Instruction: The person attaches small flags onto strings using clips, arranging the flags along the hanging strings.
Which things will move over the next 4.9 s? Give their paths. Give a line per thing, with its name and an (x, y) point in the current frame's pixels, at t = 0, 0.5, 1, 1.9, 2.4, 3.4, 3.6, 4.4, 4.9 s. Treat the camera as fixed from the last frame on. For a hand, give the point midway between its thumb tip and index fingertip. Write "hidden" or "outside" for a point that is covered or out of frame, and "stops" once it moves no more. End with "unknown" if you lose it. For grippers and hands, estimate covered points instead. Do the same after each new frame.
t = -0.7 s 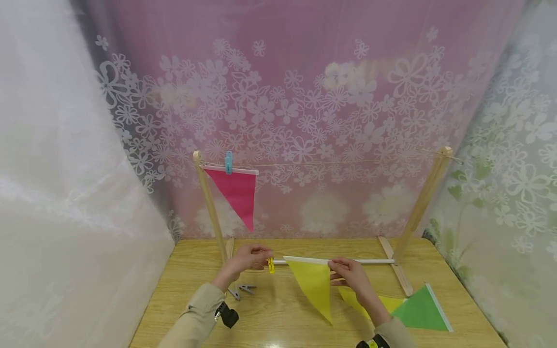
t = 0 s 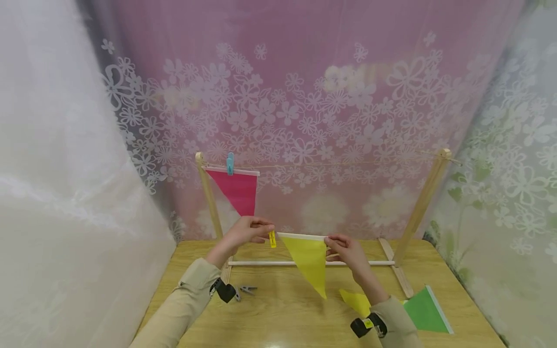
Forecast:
yellow triangular flag: (310, 256) (306, 242) (304, 225) (295, 203) (292, 196) stops
yellow clothespin: (272, 239) (274, 221) (275, 201) (273, 154) (276, 149) (282, 158) (282, 160) stops
left hand: (279, 226) (281, 208) (282, 188) (279, 142) (283, 139) (290, 149) (290, 150) stops
right hand: (330, 238) (328, 224) (325, 207) (316, 182) (314, 174) (315, 173) stops

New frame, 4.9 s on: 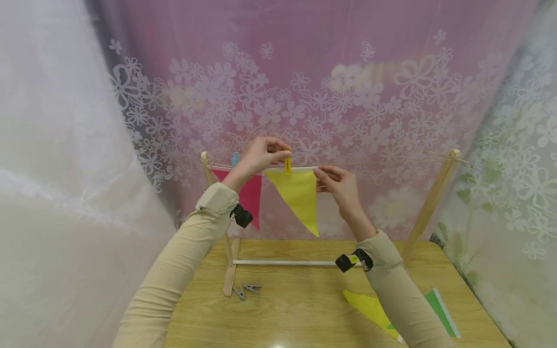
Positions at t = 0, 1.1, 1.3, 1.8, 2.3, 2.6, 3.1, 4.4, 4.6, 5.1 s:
right hand: (321, 170) (319, 171) (320, 171) (319, 172) (320, 172) (320, 173) (319, 175) (324, 174) (326, 175) (327, 182)

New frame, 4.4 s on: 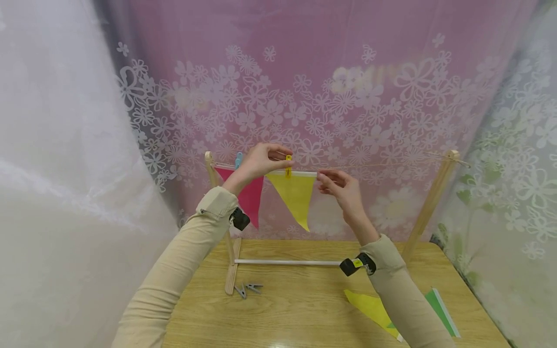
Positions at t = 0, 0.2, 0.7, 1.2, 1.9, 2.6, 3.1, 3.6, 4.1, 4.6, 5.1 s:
yellow triangular flag: (376, 310) (376, 310) (376, 310) (376, 310) (376, 310) (376, 310) (376, 310) (376, 310) (376, 302) (371, 304) (364, 299)
left hand: (299, 159) (299, 159) (295, 149) (276, 156) (272, 197) (268, 240) (267, 262) (270, 284) (269, 288) stops
right hand: (326, 174) (327, 175) (328, 181) (337, 193) (352, 218) (380, 257) (384, 279) (380, 297) (372, 305) (363, 306) (360, 300)

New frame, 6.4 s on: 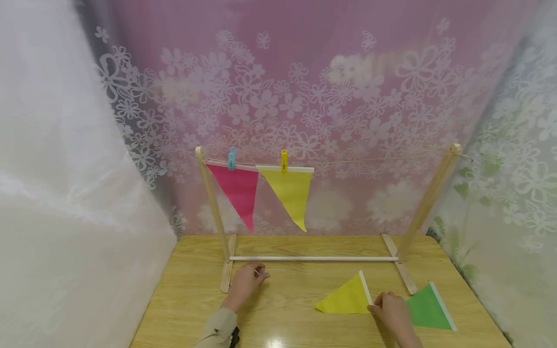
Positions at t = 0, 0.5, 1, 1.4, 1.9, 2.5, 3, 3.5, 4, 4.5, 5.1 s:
yellow triangular flag: (350, 299) (347, 303) (347, 306) (348, 308) (362, 292) (363, 281) (365, 275) (363, 255) (363, 239) (356, 222) (353, 208)
gray clothespin: (260, 272) (265, 269) (265, 269) (271, 270) (281, 263) (285, 250) (286, 240) (290, 230) (297, 214) (309, 196) (317, 170)
left hand: (273, 271) (277, 269) (276, 267) (282, 267) (291, 255) (294, 240) (295, 230) (299, 221) (307, 205) (318, 190) (328, 163)
right hand: (377, 306) (376, 309) (375, 308) (375, 301) (378, 273) (377, 261) (378, 252) (378, 236) (381, 217) (378, 199) (377, 185)

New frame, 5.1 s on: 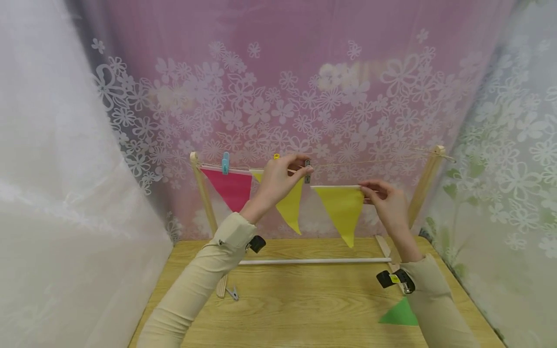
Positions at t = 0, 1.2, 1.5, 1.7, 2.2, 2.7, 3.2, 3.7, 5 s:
yellow triangular flag: (343, 208) (340, 193) stops
gray clothespin: (307, 172) (325, 148) (329, 151) (330, 155) (331, 159) (330, 161) (331, 162) (331, 163) (331, 166)
left hand: (318, 165) (332, 138) (337, 141) (339, 144) (340, 148) (339, 151) (340, 151) (340, 152) (340, 157)
right hand: (366, 186) (362, 170) stops

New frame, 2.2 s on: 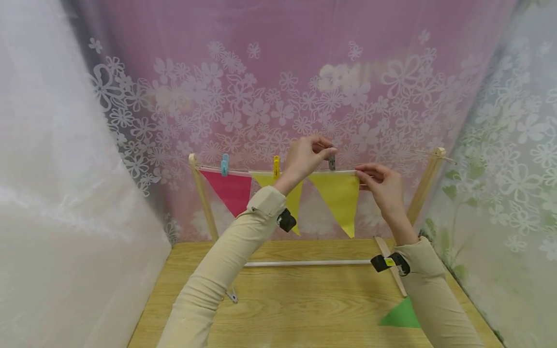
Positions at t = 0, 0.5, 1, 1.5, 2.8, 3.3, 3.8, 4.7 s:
left hand: (341, 150) (339, 153) (340, 153) (340, 154) (340, 159) stops

